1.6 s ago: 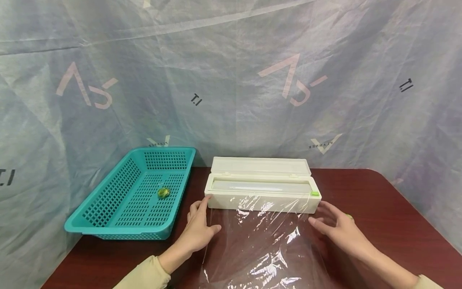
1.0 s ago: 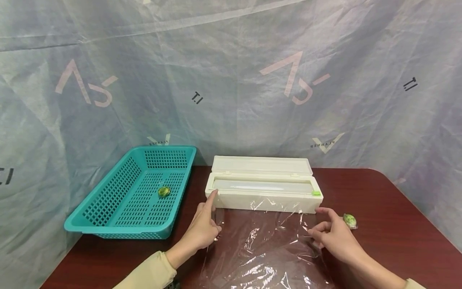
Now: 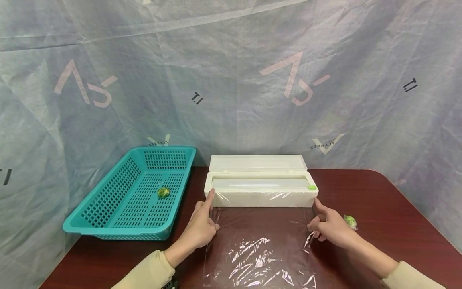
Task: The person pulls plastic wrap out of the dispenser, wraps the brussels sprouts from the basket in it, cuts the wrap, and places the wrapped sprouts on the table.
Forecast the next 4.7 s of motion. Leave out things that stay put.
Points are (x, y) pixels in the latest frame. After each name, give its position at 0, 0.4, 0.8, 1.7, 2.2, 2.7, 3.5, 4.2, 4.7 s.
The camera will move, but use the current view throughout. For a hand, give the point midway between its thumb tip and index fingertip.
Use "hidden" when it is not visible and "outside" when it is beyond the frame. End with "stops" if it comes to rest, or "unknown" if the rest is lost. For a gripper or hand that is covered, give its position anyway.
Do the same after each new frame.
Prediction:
clear plastic wrap sheet: (260, 243) (258, 239) (260, 240) (260, 234) (262, 237) (263, 238) (265, 238) stops
left hand: (215, 208) (216, 210) (224, 231) (242, 271) (242, 271) (240, 273) stops
right hand: (314, 213) (311, 225) (311, 233) (303, 256) (308, 271) (318, 271) (328, 265) outside outside

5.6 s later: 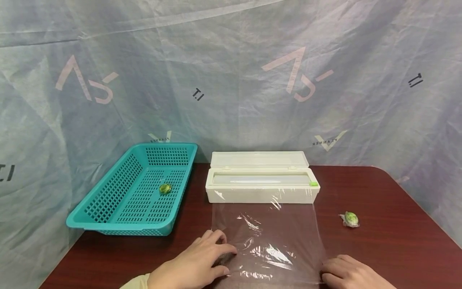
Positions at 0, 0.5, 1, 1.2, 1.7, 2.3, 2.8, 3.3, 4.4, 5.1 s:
left hand: (234, 265) (219, 258) (217, 258) (217, 258) (216, 261) (217, 254) (215, 258) (218, 251) (214, 251) (210, 252)
right hand: (321, 288) (315, 268) (314, 267) (316, 267) (313, 261) (312, 258) (316, 267) (314, 259) stops

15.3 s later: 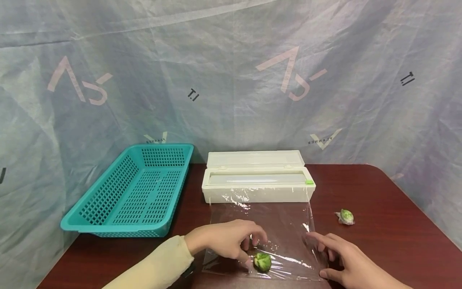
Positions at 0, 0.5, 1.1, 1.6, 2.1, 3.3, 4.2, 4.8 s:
clear plastic wrap sheet: (267, 232) (262, 235) (261, 232) (261, 232) (261, 229) (259, 226) stops
green brussels sprout: (263, 262) (263, 262) (264, 261) (263, 262) (263, 255) (263, 247) stops
left hand: (257, 258) (211, 284) (212, 273) (210, 269) (210, 266) (212, 245) (252, 251) (265, 246)
right hand: (314, 258) (320, 276) (326, 278) (327, 273) (326, 268) (319, 250) (315, 248) (312, 250)

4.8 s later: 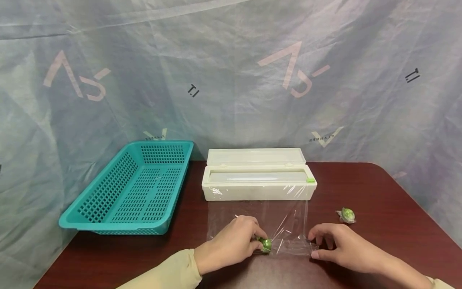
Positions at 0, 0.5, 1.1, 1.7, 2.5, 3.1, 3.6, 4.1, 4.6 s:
clear plastic wrap sheet: (261, 224) (262, 223) (263, 223) (262, 221) (260, 220) (260, 217) (260, 215) (260, 213) (260, 210)
green brussels sprout: (265, 245) (265, 244) (266, 243) (264, 241) (264, 238) (264, 234) (264, 231) (263, 228) (261, 224)
left hand: (266, 244) (266, 243) (265, 242) (264, 236) (264, 244) (265, 236) (264, 231) (262, 227) (260, 223)
right hand: (313, 249) (321, 251) (272, 248) (266, 243) (265, 238) (265, 230) (263, 233) (262, 230) (262, 227)

